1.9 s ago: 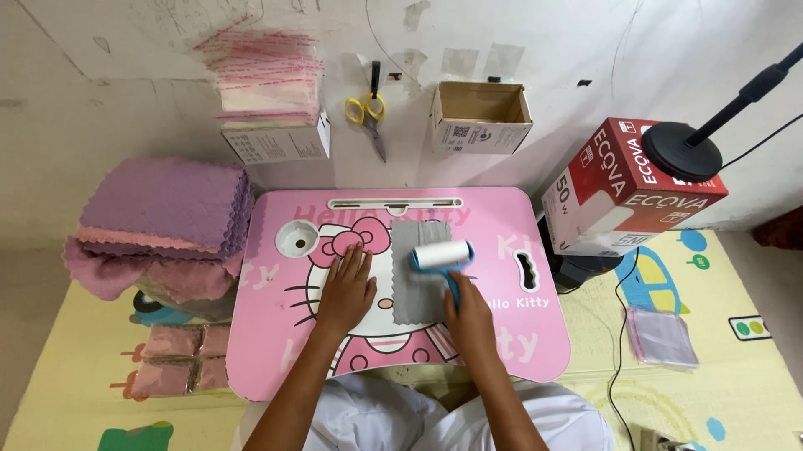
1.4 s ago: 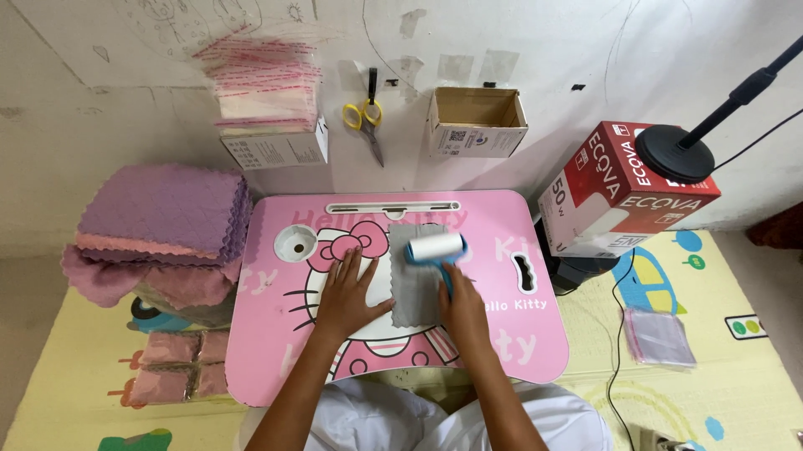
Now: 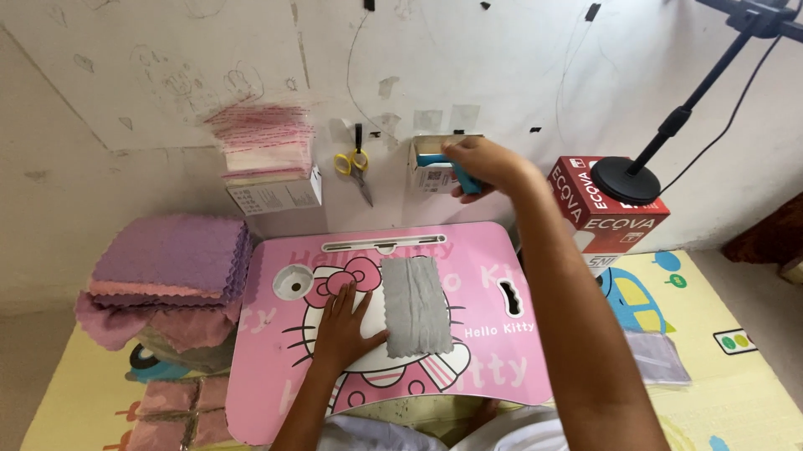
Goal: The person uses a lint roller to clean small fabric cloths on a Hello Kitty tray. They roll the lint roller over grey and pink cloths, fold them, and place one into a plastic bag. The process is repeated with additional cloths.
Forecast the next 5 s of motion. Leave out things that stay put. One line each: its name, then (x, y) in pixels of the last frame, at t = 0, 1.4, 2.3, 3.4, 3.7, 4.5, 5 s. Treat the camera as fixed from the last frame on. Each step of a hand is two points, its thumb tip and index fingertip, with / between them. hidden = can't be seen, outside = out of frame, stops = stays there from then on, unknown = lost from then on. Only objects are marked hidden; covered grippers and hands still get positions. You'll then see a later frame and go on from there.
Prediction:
left hand: (387, 333)/(369, 290) (397, 350)/(393, 354) (388, 305)/(390, 302) (383, 293)/(384, 292) (381, 293)/(378, 290) (376, 294)/(376, 292) (398, 328)/(402, 320)
right hand: (444, 143)/(445, 166) (440, 359)/(440, 350) (441, 302)/(440, 296) (434, 284)/(437, 284) (434, 283)/(438, 284) (431, 282)/(430, 278) (396, 268)/(390, 265)

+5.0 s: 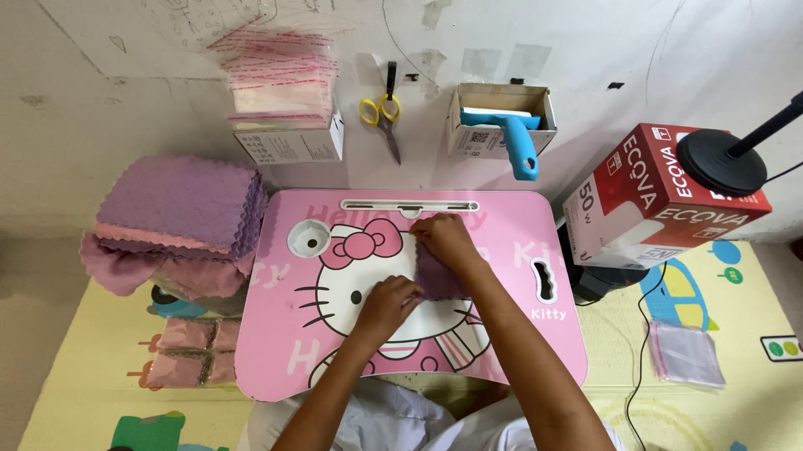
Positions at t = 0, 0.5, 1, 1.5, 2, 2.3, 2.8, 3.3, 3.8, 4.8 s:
blue lint roller: (509, 127) (509, 127) (493, 120) (496, 119) (443, 250) (443, 252) (467, 304) (447, 259) (455, 285) (458, 296)
left hand: (416, 301)/(421, 293) (421, 301)/(418, 279) (421, 304)/(423, 292) (419, 304)/(422, 292) (418, 305)/(420, 295) (417, 305)/(419, 297) (410, 296)/(412, 288) (409, 297)/(410, 291) (397, 290)/(402, 286) (399, 291)/(400, 286)
right hand: (420, 236)/(414, 232) (445, 195)/(452, 184) (490, 134)/(506, 111) (508, 162)/(518, 127) (452, 272)/(451, 254) (451, 276)/(449, 258) (479, 341)/(479, 316) (454, 283)/(453, 264) (463, 319)/(462, 294) (465, 336)/(465, 309)

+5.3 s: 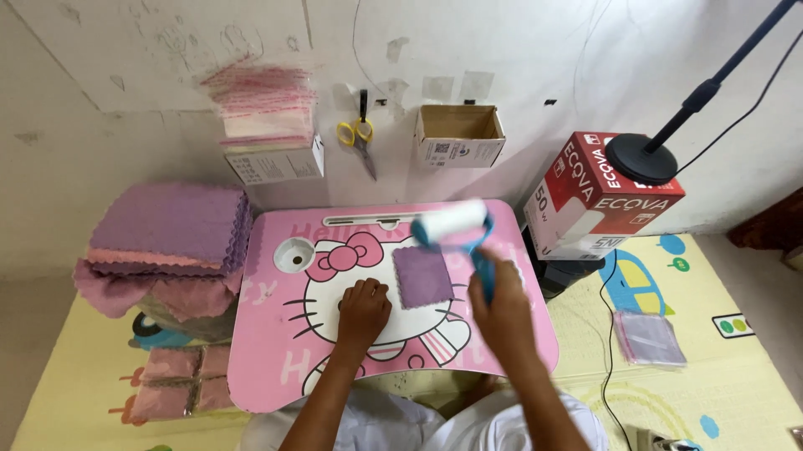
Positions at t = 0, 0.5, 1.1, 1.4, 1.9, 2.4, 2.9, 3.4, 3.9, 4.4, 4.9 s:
blue lint roller: (460, 239) (474, 120) (460, 135) (472, 141) stops
left hand: (380, 296)/(384, 293) (381, 296)/(385, 292) (382, 297)/(386, 293) (384, 298)/(388, 293) (384, 300)/(387, 294) (385, 301)/(389, 293) (405, 312)/(411, 305) (403, 300)/(405, 296) (401, 271)/(401, 276) (398, 276)/(397, 275) (394, 285)/(397, 281)
right hand: (471, 277)/(478, 250) (492, 143)/(495, 117) (463, 134)/(472, 130) (507, 135)/(518, 124) (459, 306)/(449, 294) (453, 302)/(450, 302) (452, 318)/(452, 308) (447, 302)/(446, 296) (443, 270)/(445, 271) (441, 270)/(444, 272) (432, 263)/(431, 259)

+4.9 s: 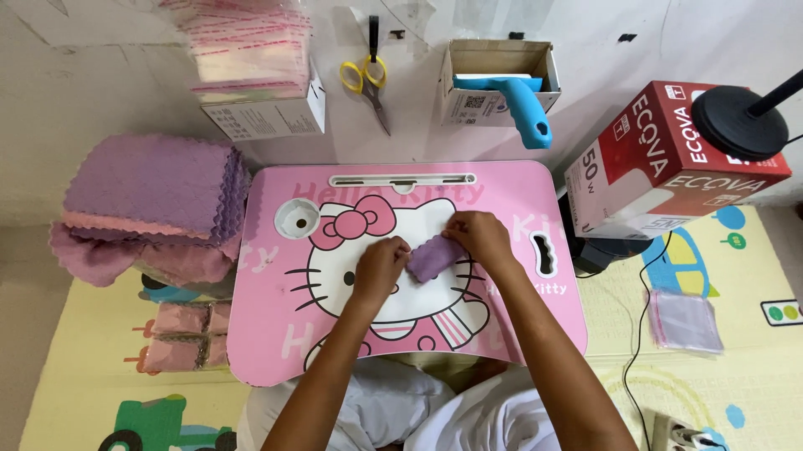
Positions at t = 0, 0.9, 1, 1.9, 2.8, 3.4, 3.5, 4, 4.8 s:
blue lint roller: (509, 93) (502, 83) (496, 86) (463, 241) (468, 277) (455, 233) (457, 240) (463, 266) (469, 281)
grey and purple cloth: (434, 256) (443, 275) stops
left hand: (404, 256)/(408, 253) (435, 292)/(437, 280) (435, 295)/(438, 281) (432, 293)/(434, 288) (431, 291)/(425, 290) (413, 279)/(405, 250) (413, 279)/(406, 250) (414, 279)/(407, 249) (414, 277)/(405, 243)
right hand: (447, 235)/(447, 231) (485, 97)/(538, 57) (485, 105)/(507, 81) (467, 280)/(467, 254) (476, 321)/(474, 295) (460, 267)/(456, 246) (462, 276)/(459, 253) (469, 305)/(467, 280) (475, 325)/(475, 298)

